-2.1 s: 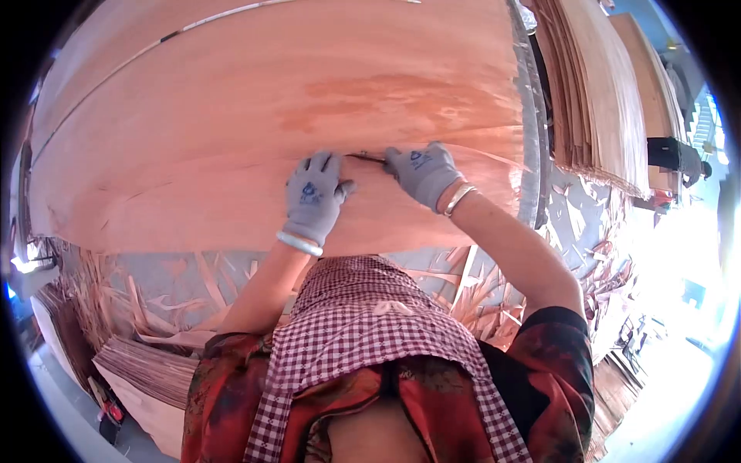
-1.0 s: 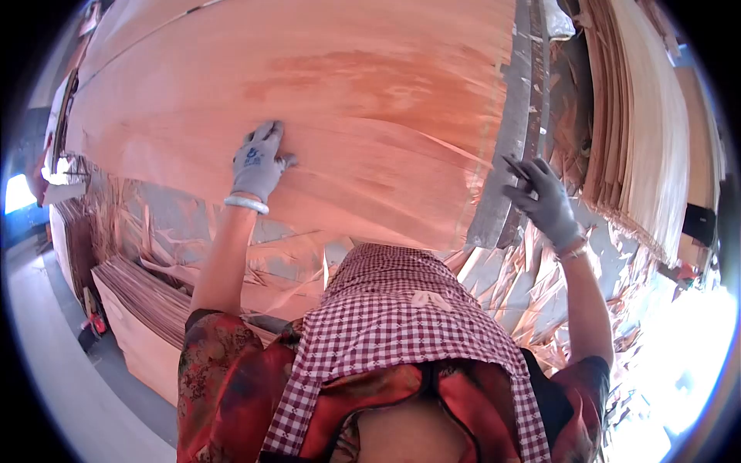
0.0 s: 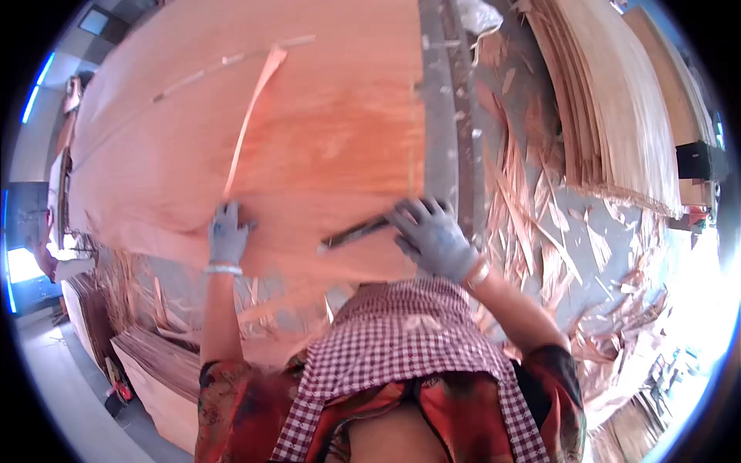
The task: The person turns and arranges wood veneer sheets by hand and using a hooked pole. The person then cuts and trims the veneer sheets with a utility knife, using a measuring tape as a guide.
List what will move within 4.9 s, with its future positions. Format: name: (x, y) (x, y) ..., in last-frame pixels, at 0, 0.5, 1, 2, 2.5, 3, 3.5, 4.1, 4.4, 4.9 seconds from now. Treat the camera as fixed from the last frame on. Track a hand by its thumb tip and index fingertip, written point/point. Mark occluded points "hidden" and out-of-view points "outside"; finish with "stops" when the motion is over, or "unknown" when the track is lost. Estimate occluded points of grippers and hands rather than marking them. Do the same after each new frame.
white perforated tape strip: hidden hidden hidden hidden outside outside (483, 25) (475, 34) (468, 24) (488, 43)
narrow wood veneer sheet: (289, 237) (261, 235) stops
left hand: (250, 226)/(237, 210) (458, 160)/(462, 147) (481, 96)/(485, 85) (493, 14)/(488, 7) outside outside (482, 26)/(480, 26) (457, 48)/(448, 49) (460, 49)/(455, 52) (565, 304)/(567, 315)
right hand: (404, 239)/(394, 212) (633, 200)/(625, 180) unknown

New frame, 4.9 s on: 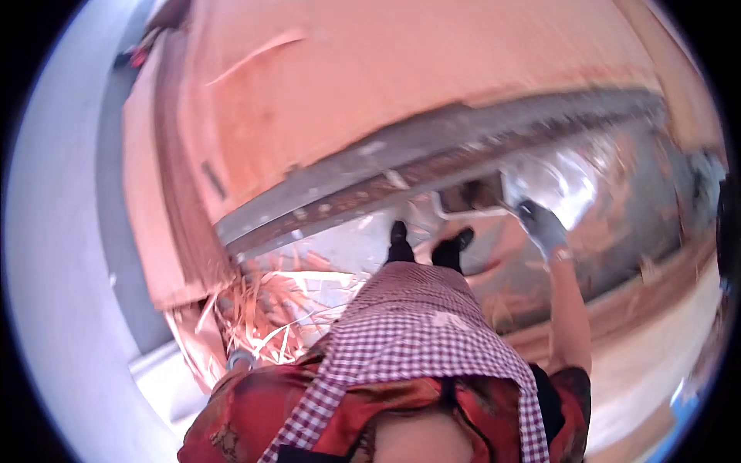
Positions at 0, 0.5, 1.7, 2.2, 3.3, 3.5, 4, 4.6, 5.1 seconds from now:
black utility knife: (214, 179) (214, 179) (214, 179) (214, 179) (214, 179) (214, 179) (211, 175) (251, 167) (160, 162)
white perforated tape strip: (413, 229) (296, 273) (239, 188) (228, 142) (215, 144) (210, 154) (192, 243) (171, 225) (144, 164)
narrow wood veneer sheet: (203, 122) (203, 122) (203, 122) (203, 122) (193, 137) (187, 147) stops
left hand: (258, 348)/(253, 352) (282, 278)/(284, 271) (232, 213)/(220, 190) (209, 200)/(206, 188) (217, 129)/(210, 115) (196, 136)/(198, 125) (182, 247)/(187, 249) (158, 219)/(161, 220) (138, 161)/(143, 162)
right hand: (523, 212)/(521, 208) (310, 278)/(306, 267) (252, 182)/(259, 186) (201, 120)/(207, 119) (197, 133)/(203, 134) (179, 148)/(183, 146) (200, 196)/(203, 186) (237, 185)/(237, 183) (146, 172)/(150, 166)

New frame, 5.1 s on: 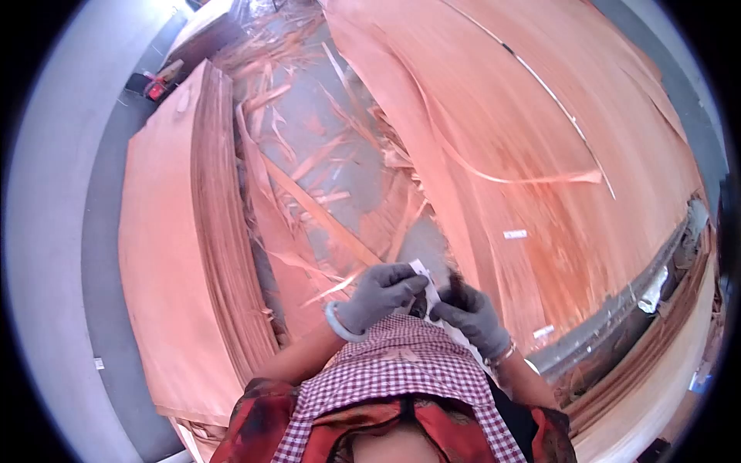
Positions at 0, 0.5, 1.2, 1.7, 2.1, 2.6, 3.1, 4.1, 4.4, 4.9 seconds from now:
black utility knife: (455, 287) (430, 187) (471, 121) (447, 91) (445, 92) (445, 98) (470, 120) (386, 92) (390, 52) (398, 47)
white perforated tape strip: (431, 289) (408, 194) (464, 129) (441, 102) (440, 101) (427, 146) (432, 141) (377, 84) (364, 72) (382, 74)
long thin veneer offcut: (492, 178) (464, 164) (507, 138) (483, 168) stops
narrow wood veneer sheet: (457, 208) (457, 208) (457, 208) (421, 188) (418, 186) (419, 194) (419, 202) (419, 202) (399, 146) (390, 117)
left hand: (423, 282)/(429, 285) (418, 118)/(430, 113) (440, 84)/(455, 78) (407, 97)/(427, 90) (415, 86)/(429, 81) (421, 99)/(438, 97) (421, 99)/(441, 99) (409, 83)/(424, 79) (364, 48)/(369, 39) (360, 45)/(361, 36)
right hand: (439, 307)/(434, 294) (415, 216)/(414, 215) (459, 137)/(459, 139) (437, 107)/(438, 111) (436, 106)/(441, 109) (435, 111)/(444, 119) (460, 135)/(464, 138) (375, 104)/(378, 108) (393, 67)/(398, 67) (398, 61)/(400, 63)

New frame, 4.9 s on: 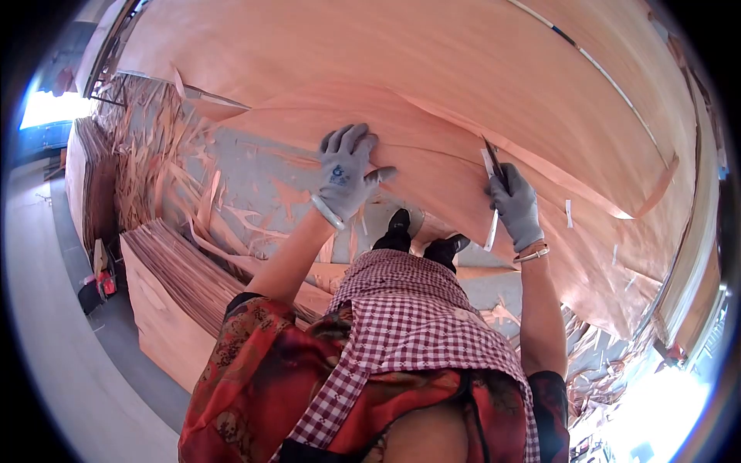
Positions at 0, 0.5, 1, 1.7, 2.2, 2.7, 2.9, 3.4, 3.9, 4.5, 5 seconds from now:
black utility knife: (496, 163) (462, 186) (482, 155) (481, 153) (468, 166) (474, 167) (458, 162) (420, 157) (425, 153) stops
white perforated tape strip: (493, 226) (480, 236) (482, 224) (481, 225) (453, 178) (456, 174) (444, 174) (408, 164) (411, 161) stops
long thin veneer offcut: (538, 166) (538, 166) (538, 166) (538, 166) (537, 161) (162, 82) (155, 113) hidden hidden hidden hidden
narrow wood veneer sheet: (446, 193) (439, 187) (441, 190) (415, 184) stops
wide torn veneer scrap: (284, 119) (284, 119) (284, 119) (284, 119) (284, 119) (229, 154) (280, 194) hidden hidden hidden hidden
left hand: (388, 165)/(373, 144) (376, 158)/(365, 146) (406, 169)/(401, 137) (455, 188)/(464, 161) (438, 163)/(455, 137) (170, 132)/(164, 135) (224, 159)/(215, 150) (322, 141)/(307, 136) (351, 159)/(345, 150) (304, 129)/(312, 130) (322, 143)/(322, 143)
right hand: (494, 179)/(493, 176) (466, 195)/(468, 188) (475, 172)/(474, 169) (472, 174)/(479, 175) (455, 192)/(455, 192) (459, 184)/(457, 181) (447, 180)/(446, 178) (421, 172)/(421, 172) stops

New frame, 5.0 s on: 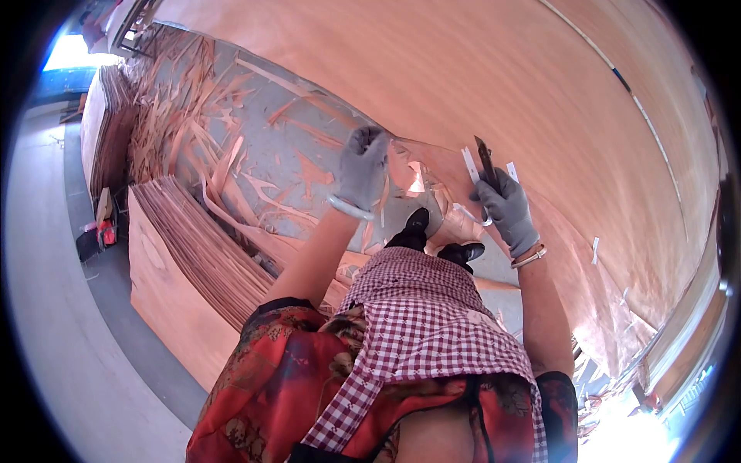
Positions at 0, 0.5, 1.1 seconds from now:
left hand: (382, 132)/(381, 132) (403, 141)/(402, 146) (437, 173)/(438, 176)

